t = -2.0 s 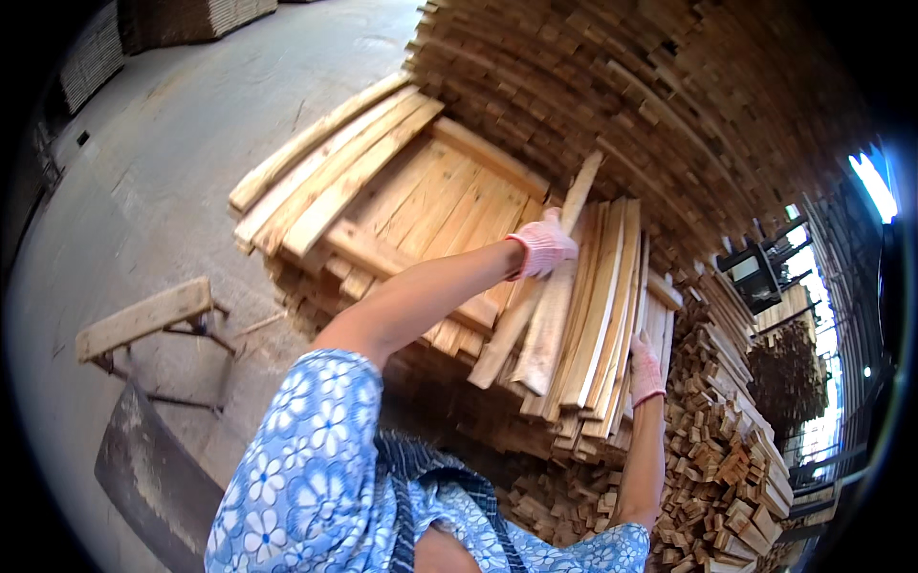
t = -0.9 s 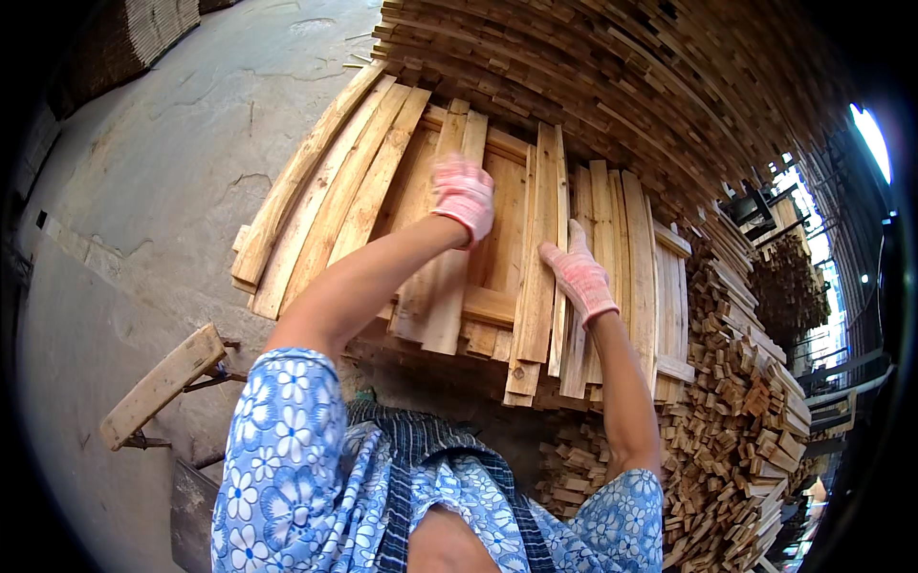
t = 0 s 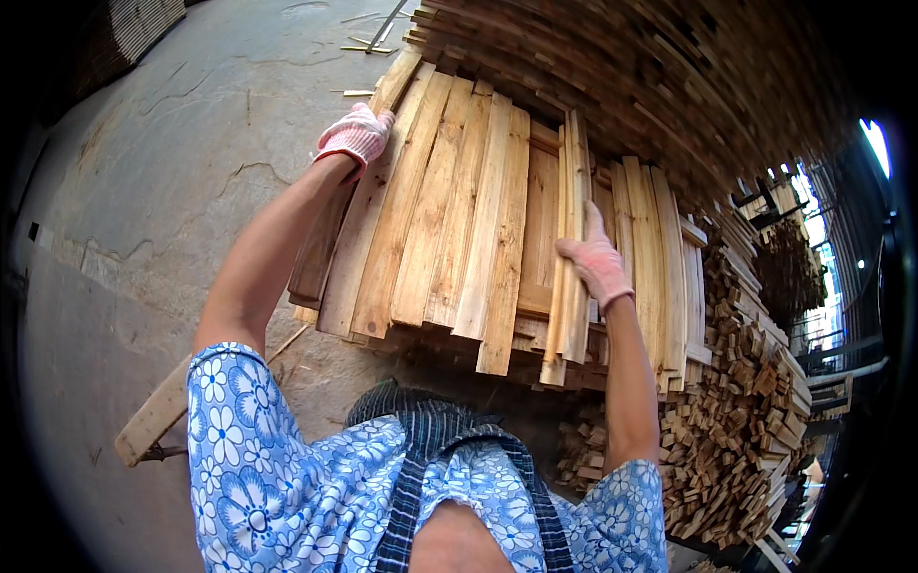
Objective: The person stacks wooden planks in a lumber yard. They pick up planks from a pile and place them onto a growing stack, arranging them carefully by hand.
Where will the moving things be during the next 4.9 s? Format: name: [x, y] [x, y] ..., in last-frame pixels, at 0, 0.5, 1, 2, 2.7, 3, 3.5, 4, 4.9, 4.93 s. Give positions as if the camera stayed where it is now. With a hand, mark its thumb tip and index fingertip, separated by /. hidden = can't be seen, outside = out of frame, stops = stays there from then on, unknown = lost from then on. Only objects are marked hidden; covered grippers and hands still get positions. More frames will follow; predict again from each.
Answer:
thick rough-edged plank: [346, 172] [353, 160] [350, 141] [350, 148] stops
small bunch of knotty planks: [569, 246] [583, 246] [595, 246] [555, 253] stops
pair of narrow wooden slats: hidden hidden hidden [592, 269] [483, 203] [481, 238] [469, 235] [473, 216] [479, 224] [479, 222]
small bunch of golden planks: hidden hidden hidden [640, 281] [623, 276] [606, 257] [604, 253] [600, 267] stops
thick pale wooden slat: hidden hidden hidden hidden [679, 281] [679, 281] [679, 281] [679, 281] [649, 267] [648, 268]
left hand: [391, 112]/[358, 118] [390, 116]/[356, 116] [370, 110]/[338, 112] [626, 246]/[587, 199] [510, 186]/[485, 153] [520, 222]/[509, 189] [499, 238]/[497, 192] [493, 218]/[495, 180] [501, 226]/[502, 189] [501, 226]/[502, 190]
right hand: [565, 240]/[594, 202] [563, 242]/[589, 211] [565, 235]/[580, 213] [667, 259]/[677, 247] [610, 247]/[632, 226] [602, 240]/[617, 209] [591, 229]/[608, 211] [636, 241]/[654, 231] [629, 244]/[654, 238] [628, 243]/[653, 237]

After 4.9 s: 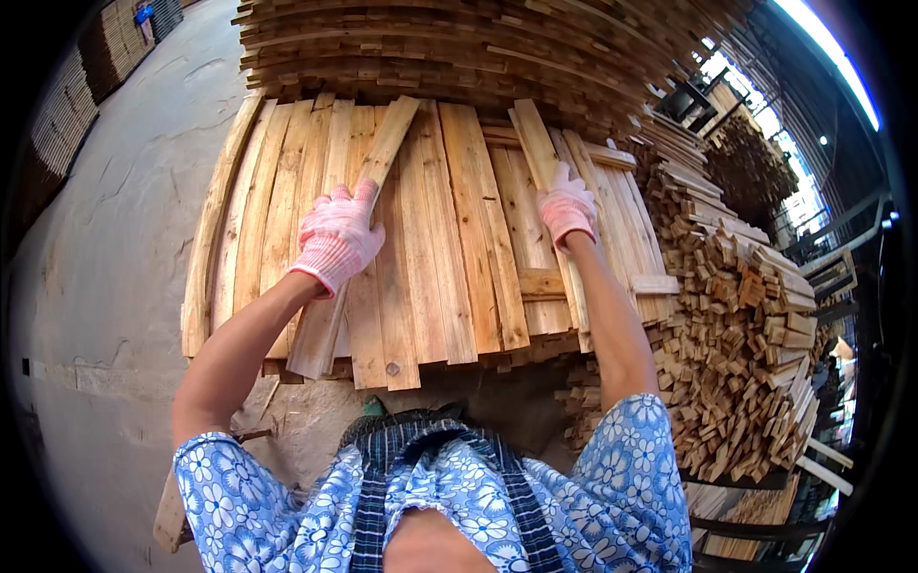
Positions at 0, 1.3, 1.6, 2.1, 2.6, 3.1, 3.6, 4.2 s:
pair of narrow wooden slats: [349, 233] [348, 233] [343, 228] [342, 223] [330, 230] [309, 286] [432, 419] [397, 394]
thick pale wooden slat: [555, 212] [538, 227] [551, 208] [578, 209] [558, 226] [528, 177] [471, 190] [444, 141]
left hand: [371, 229]/[362, 193] [369, 222]/[361, 188] [363, 227]/[354, 189] [358, 228]/[347, 184] [349, 226]/[335, 188] [303, 226]/[251, 200] [423, 409]/[437, 392] [417, 393]/[412, 378]
right hand: [534, 193]/[562, 177] [511, 197]/[535, 165] [529, 188]/[546, 153] [559, 188]/[576, 152] [544, 201]/[555, 177] [534, 204]/[514, 163] [489, 216]/[461, 186] [467, 174]/[440, 142]

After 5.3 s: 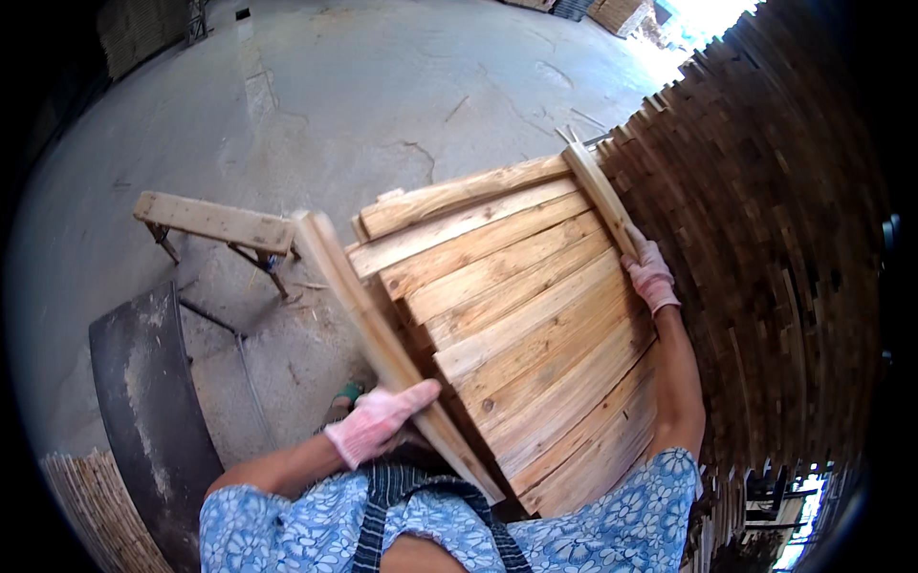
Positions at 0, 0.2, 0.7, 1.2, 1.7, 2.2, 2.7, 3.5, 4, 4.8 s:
pair of narrow wooden slats: [394, 365] [421, 355] [410, 344] [389, 291] [500, 328] [475, 277] stops
thick pale wooden slat: [624, 229] [621, 215] [642, 266] stops
left hand: [431, 398]/[433, 394] [440, 395]/[445, 381] [443, 374]/[426, 373] [422, 308]/[443, 334] [498, 396]/[541, 373] [519, 445]/[582, 408] unknown
right hand: [624, 259]/[626, 225] [577, 233]/[582, 186] [467, 215]/[455, 179] [447, 449]/[455, 353] [527, 427]/[533, 385] [573, 483]/[600, 460] unknown

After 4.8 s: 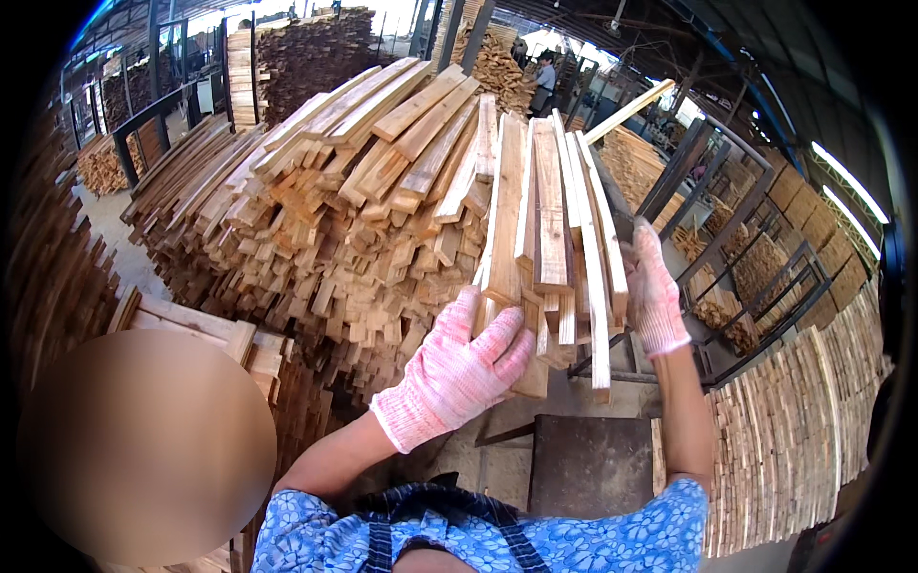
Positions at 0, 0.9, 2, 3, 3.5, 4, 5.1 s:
long whitish plank: [592, 251] [573, 388] outside hidden hidden hidden hidden
large bundle of planks: [548, 251] [521, 350] outside hidden hidden hidden hidden
long speckled plank: hidden hidden hidden [175, 530] [175, 530] [175, 530] [172, 497]
wide pale plank: hidden hidden hidden [147, 500] [147, 500] [172, 516] [178, 480]
few light wooden planks: hidden hidden hidden [162, 408] [164, 449] [161, 423] [186, 376]
left hand: [500, 374]/[526, 331] [482, 326]/[500, 330] unknown
right hand: [645, 224]/[613, 217] [617, 285]/[577, 273] unknown

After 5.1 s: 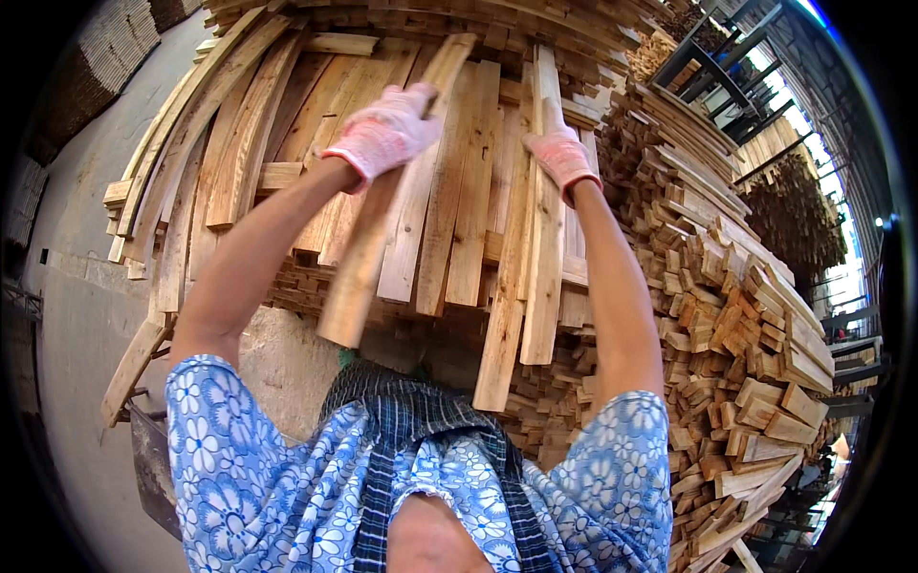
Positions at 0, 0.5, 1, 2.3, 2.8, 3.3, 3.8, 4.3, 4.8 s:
long speckled plank: [394, 186] [513, 247] [419, 218] [416, 196] stops
few light wooden planks: [542, 208] [587, 236] [509, 212] [541, 198] [517, 191] [517, 191] [517, 191] [517, 191] hidden
thick orange-brown slats: [251, 129] [251, 129] [251, 129] [251, 129] [241, 142] [302, 150] [598, 210] [586, 195] [299, 132]
left hand: [430, 125]/[424, 99] [530, 198]/[532, 164] [459, 149]/[462, 120] [266, 143]/[247, 127] [268, 217]/[264, 156] [199, 155]/[184, 95] [180, 142]/[180, 96] [180, 144]/[189, 98] [195, 140]/[187, 102]
right hand: [520, 129]/[548, 100] [562, 176]/[586, 145] [493, 129]/[509, 125] [535, 144]/[548, 119] [513, 106]/[512, 83] [279, 115]/[308, 92] [576, 179]/[605, 158] [568, 175]/[587, 149] [279, 90]/[300, 74]

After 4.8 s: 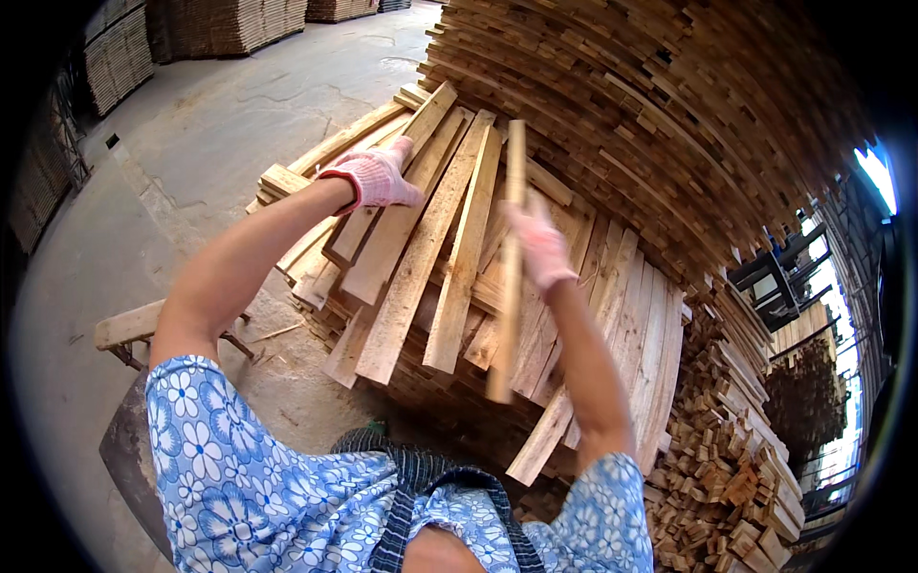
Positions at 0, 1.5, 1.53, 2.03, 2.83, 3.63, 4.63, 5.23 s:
long speckled plank: [591, 358] [591, 358] [591, 358] [591, 358] [591, 358] [591, 358] [427, 251] [410, 259]
bunch of narrow bark-edged slats: [390, 186] [369, 160] [370, 159] [526, 265] [563, 329] [348, 169] [315, 174] [341, 149]
long squared wooden slat: hidden [667, 382] [669, 382] [661, 382] [684, 400] [680, 381] hidden [589, 237]
left hand: [403, 196]/[398, 146] [354, 165]/[375, 104] [355, 162]/[375, 99] [537, 275]/[527, 208] [568, 370]/[545, 292] [344, 204]/[338, 127] [314, 186]/[325, 129] [377, 164]/[378, 142]
right hand: [505, 208]/[515, 196] [671, 352]/[675, 339] [672, 353]/[675, 339] [670, 348]/[672, 337] [680, 375]/[695, 352] [675, 365]/[679, 349] [424, 177]/[457, 156] [586, 253]/[570, 203]

